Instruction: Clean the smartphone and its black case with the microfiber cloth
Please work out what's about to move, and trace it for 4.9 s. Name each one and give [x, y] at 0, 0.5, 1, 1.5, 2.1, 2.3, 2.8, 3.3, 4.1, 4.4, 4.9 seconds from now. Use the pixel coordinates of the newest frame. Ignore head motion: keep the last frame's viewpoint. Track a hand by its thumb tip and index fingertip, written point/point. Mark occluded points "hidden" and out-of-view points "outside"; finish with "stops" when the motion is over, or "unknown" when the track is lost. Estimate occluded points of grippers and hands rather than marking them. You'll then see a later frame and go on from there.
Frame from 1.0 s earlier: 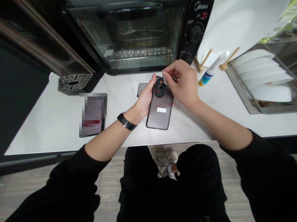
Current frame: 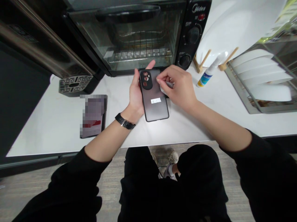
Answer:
black translucent phone case: [154, 95] [157, 103] [152, 94] [157, 104] [156, 98] [160, 105] [139, 84] [155, 103] [164, 116] stops
gray smartphone: [142, 90] [142, 90] [142, 90] [142, 90] [142, 90] [142, 90] [142, 90] [142, 90] [142, 90] [142, 90] [159, 90]
small light gray microfiber cloth: [165, 87] [159, 96] [161, 91] [159, 97] [163, 86] [164, 86] [148, 103] [156, 95] [171, 65] [168, 69] [171, 65]
left hand: [139, 68]/[154, 60] [147, 70]/[164, 68] [136, 67]/[152, 61] [148, 73]/[164, 73] [145, 70]/[156, 67] [155, 75]/[162, 74] [122, 65]/[136, 54] [150, 70]/[167, 70] [192, 131]/[190, 105] [174, 104]/[176, 93] [165, 100]/[168, 84]
right hand: [158, 80]/[159, 84] [150, 92]/[152, 94] [154, 88]/[156, 91] [149, 92]/[153, 94] [158, 81]/[160, 84] [158, 80]/[160, 84] [147, 105]/[149, 109] [150, 91]/[151, 95] [170, 64]/[169, 69] [167, 69]/[166, 72] [172, 64]/[170, 68]

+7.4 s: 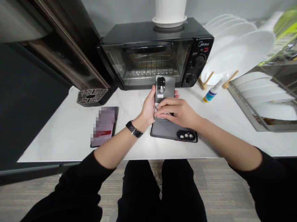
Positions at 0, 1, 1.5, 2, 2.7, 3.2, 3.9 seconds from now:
gray smartphone: [165, 97] [167, 102] [168, 104] [162, 97] [168, 104] [157, 95] [167, 106]
small light gray microfiber cloth: [157, 109] [160, 100] [178, 85] [158, 107] [182, 90] [157, 105] [161, 100]
right hand: [158, 116]/[155, 116] [159, 110]/[157, 109] [172, 90]/[170, 91] [158, 115]/[156, 114] [174, 88]/[172, 89] [162, 108]/[155, 110] [164, 106]/[159, 110]

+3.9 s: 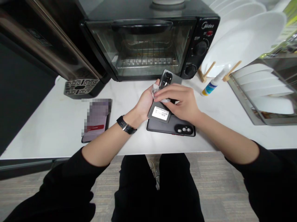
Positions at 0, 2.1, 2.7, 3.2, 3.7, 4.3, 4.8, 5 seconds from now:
gray smartphone: [165, 99] hidden [167, 97] [161, 89] [167, 99] [150, 84] [165, 97] [158, 90]
small light gray microfiber cloth: [157, 92] [158, 95] [177, 73] [158, 103] [175, 74] [158, 102] [166, 82] [155, 104]
right hand: [161, 99]/[155, 102] [165, 102]/[154, 103] [178, 82]/[168, 78] [168, 107]/[157, 113] [177, 85]/[169, 78] [169, 106]/[158, 111] [170, 91]/[162, 87] [163, 107]/[153, 112]

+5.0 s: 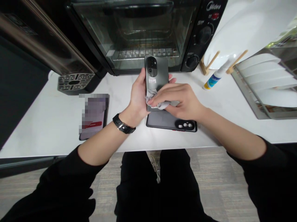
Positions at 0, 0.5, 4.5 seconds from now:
gray smartphone: [157, 83] [165, 91] [159, 95]
small light gray microfiber cloth: [155, 99] [174, 67] [159, 74]
left hand: [144, 66]/[164, 68] [157, 71]/[171, 73] [162, 83]/[166, 87]
right hand: [163, 102]/[152, 107] [175, 76]/[168, 74] [170, 90]/[152, 90]

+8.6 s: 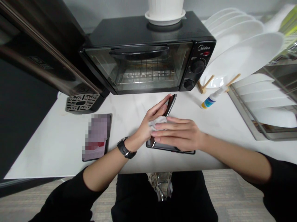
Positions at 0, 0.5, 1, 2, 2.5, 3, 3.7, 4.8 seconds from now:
gray smartphone: [163, 118] [164, 121] [164, 123] [169, 115] [159, 105] [166, 116] [165, 116] [167, 114]
small light gray microfiber cloth: [158, 123] [165, 111] [176, 99] [190, 108] [186, 102] [190, 108] [180, 109] [175, 116]
right hand: [166, 139]/[154, 141] [172, 127]/[159, 127] [180, 111]/[168, 107] [184, 106]/[179, 104] [182, 103]/[181, 94] [188, 110]/[189, 100] [183, 111]/[177, 101] [169, 134]/[160, 140]

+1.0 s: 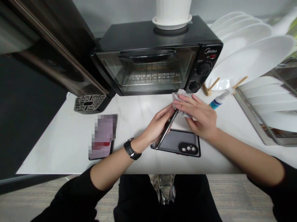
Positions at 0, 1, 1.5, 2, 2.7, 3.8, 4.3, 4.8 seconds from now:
gray smartphone: [169, 125] [174, 116] [165, 107] [171, 117] [170, 118] [172, 115] [170, 121] [169, 121]
small light gray microfiber cloth: [181, 101] [195, 110] [191, 104] [196, 110] [186, 111] [181, 118] [186, 117] [181, 136]
left hand: [175, 108]/[177, 104] [172, 121]/[177, 138] [176, 114]/[183, 103] [172, 120]/[181, 106] [171, 121]/[181, 109] [177, 120]/[184, 108] [174, 120]/[183, 112] [177, 123]/[184, 113]
right hand: [185, 113]/[174, 108] [189, 107]/[184, 106] [187, 105]/[186, 96] [194, 112]/[196, 102] [189, 112]/[184, 103] [174, 135]/[166, 141] [184, 122]/[180, 109] [179, 131]/[172, 129]

